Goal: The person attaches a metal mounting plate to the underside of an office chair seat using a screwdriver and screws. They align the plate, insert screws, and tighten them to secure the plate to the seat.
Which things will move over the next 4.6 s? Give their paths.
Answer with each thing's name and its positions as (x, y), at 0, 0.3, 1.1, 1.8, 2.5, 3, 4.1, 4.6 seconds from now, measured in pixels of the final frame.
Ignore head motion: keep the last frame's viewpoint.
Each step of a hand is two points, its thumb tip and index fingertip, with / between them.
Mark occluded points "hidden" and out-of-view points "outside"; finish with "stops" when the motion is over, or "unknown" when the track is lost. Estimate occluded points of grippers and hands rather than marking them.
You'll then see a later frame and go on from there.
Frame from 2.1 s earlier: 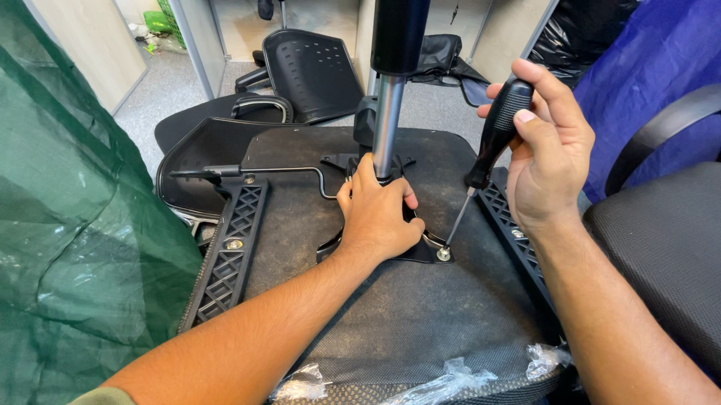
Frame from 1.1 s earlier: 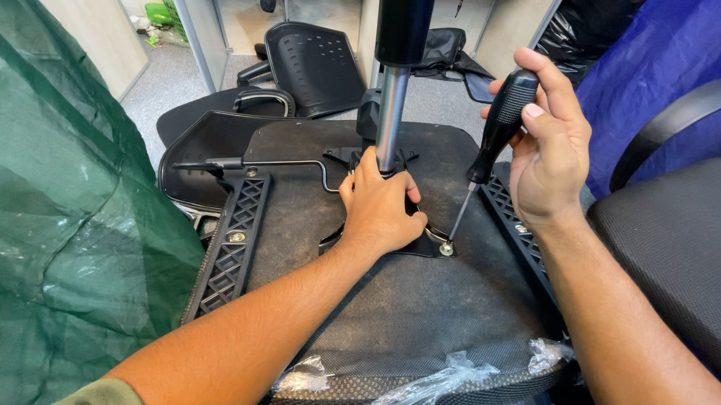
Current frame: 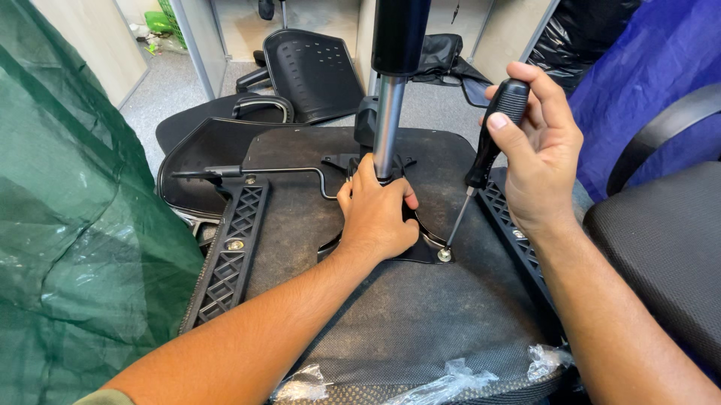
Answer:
left hand: (410, 225)/(410, 212) (399, 226)/(407, 208) (412, 245)/(406, 207) (408, 240)/(405, 205) (412, 236)/(404, 207) stops
right hand: (493, 121)/(513, 71) (492, 125)/(514, 73) (504, 117)/(510, 67) (497, 116)/(506, 68) (504, 116)/(516, 77) (508, 115)/(519, 77) (500, 113)/(520, 77) (506, 114)/(520, 78)

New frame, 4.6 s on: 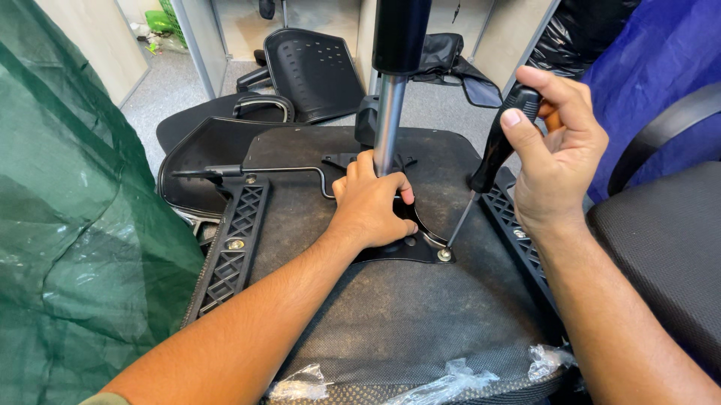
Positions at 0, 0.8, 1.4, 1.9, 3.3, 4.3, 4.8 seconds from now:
right hand: (507, 114)/(521, 77) (515, 115)/(514, 74) (526, 121)/(520, 76) (524, 119)/(521, 68) (494, 126)/(517, 82) (495, 120)/(510, 75) (500, 123)/(516, 79)

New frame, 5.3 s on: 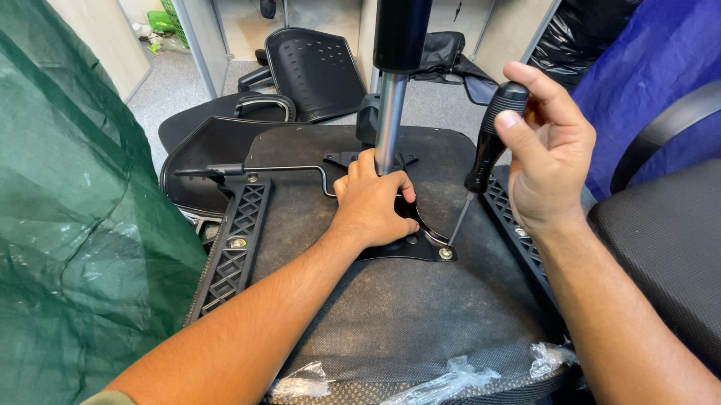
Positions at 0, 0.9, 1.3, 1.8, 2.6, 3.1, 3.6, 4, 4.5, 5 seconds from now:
right hand: (498, 115)/(510, 73) (509, 125)/(507, 72) (484, 114)/(509, 79) (494, 112)/(521, 88) (523, 112)/(517, 63) (531, 119)/(520, 69) (515, 118)/(518, 80) (504, 118)/(521, 77) (514, 120)/(524, 77) (530, 129)/(524, 80)

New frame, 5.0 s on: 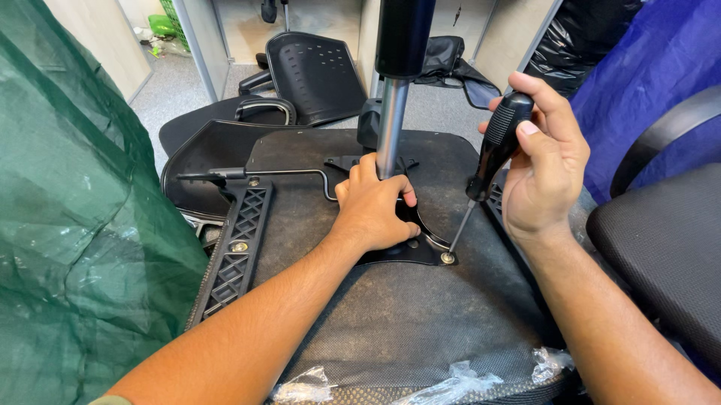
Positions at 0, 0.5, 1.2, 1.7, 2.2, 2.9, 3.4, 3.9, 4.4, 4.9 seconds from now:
left hand: (417, 236)/(409, 210) (415, 236)/(407, 208) (416, 236)/(409, 209) (417, 236)/(408, 209) (415, 235)/(407, 208) (415, 235)/(407, 206) (415, 235)/(407, 207) (413, 235)/(405, 207) (387, 191)/(376, 148) (387, 194)/(381, 148)
right hand: (526, 134)/(520, 86) (522, 135)/(519, 91) (508, 126)/(525, 94) (518, 131)/(523, 81) (482, 135)/(484, 80) (475, 140)/(493, 83) (492, 149)/(487, 90) (496, 150)/(520, 86) (490, 160)/(490, 98) (483, 161)/(500, 110)

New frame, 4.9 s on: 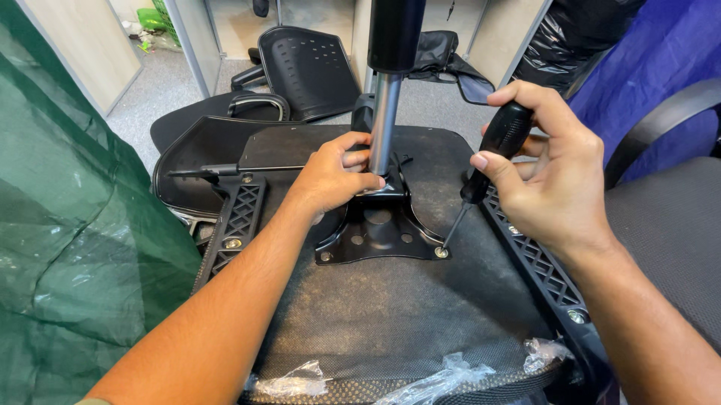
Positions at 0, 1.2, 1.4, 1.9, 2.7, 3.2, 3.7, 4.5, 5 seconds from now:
black-handled screwdriver: (484, 171) (481, 175) (484, 175) (495, 170) (503, 172) (501, 172) (491, 164) (337, 155) (304, 158)
left hand: (381, 188)/(374, 141) (379, 185)/(373, 149) (380, 183)/(376, 148) (331, 242)/(321, 232) (333, 239)/(324, 232) (332, 240)/(324, 232) (335, 238)/(328, 230) (319, 235)/(324, 234) (321, 239)/(323, 233)
right hand: (477, 154)/(494, 101) (476, 160)/(486, 106) (472, 174)/(489, 105) (482, 157)/(531, 100) (485, 160)/(549, 102) (484, 162)/(548, 104) (475, 147)/(535, 81) (333, 117)/(339, 64) (284, 70)/(281, 101)

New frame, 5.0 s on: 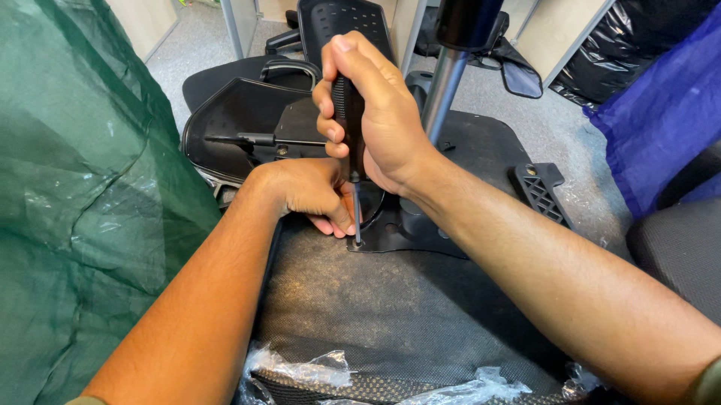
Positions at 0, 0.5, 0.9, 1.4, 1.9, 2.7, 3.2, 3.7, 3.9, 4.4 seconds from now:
black-handled screwdriver: (351, 146) (346, 145) (369, 171) (371, 167) (323, 188) (362, 168) (352, 180) (374, 179) (382, 175) (372, 167)
right hand: (345, 43)/(334, 79) (337, 47)/(324, 74) (386, 69)/(359, 141) (384, 58)/(360, 129) (297, 120)/(298, 183) (371, 75)/(346, 132) (349, 103)/(331, 165) (391, 96)/(362, 156) (404, 87)/(375, 145) (394, 70)/(363, 128)

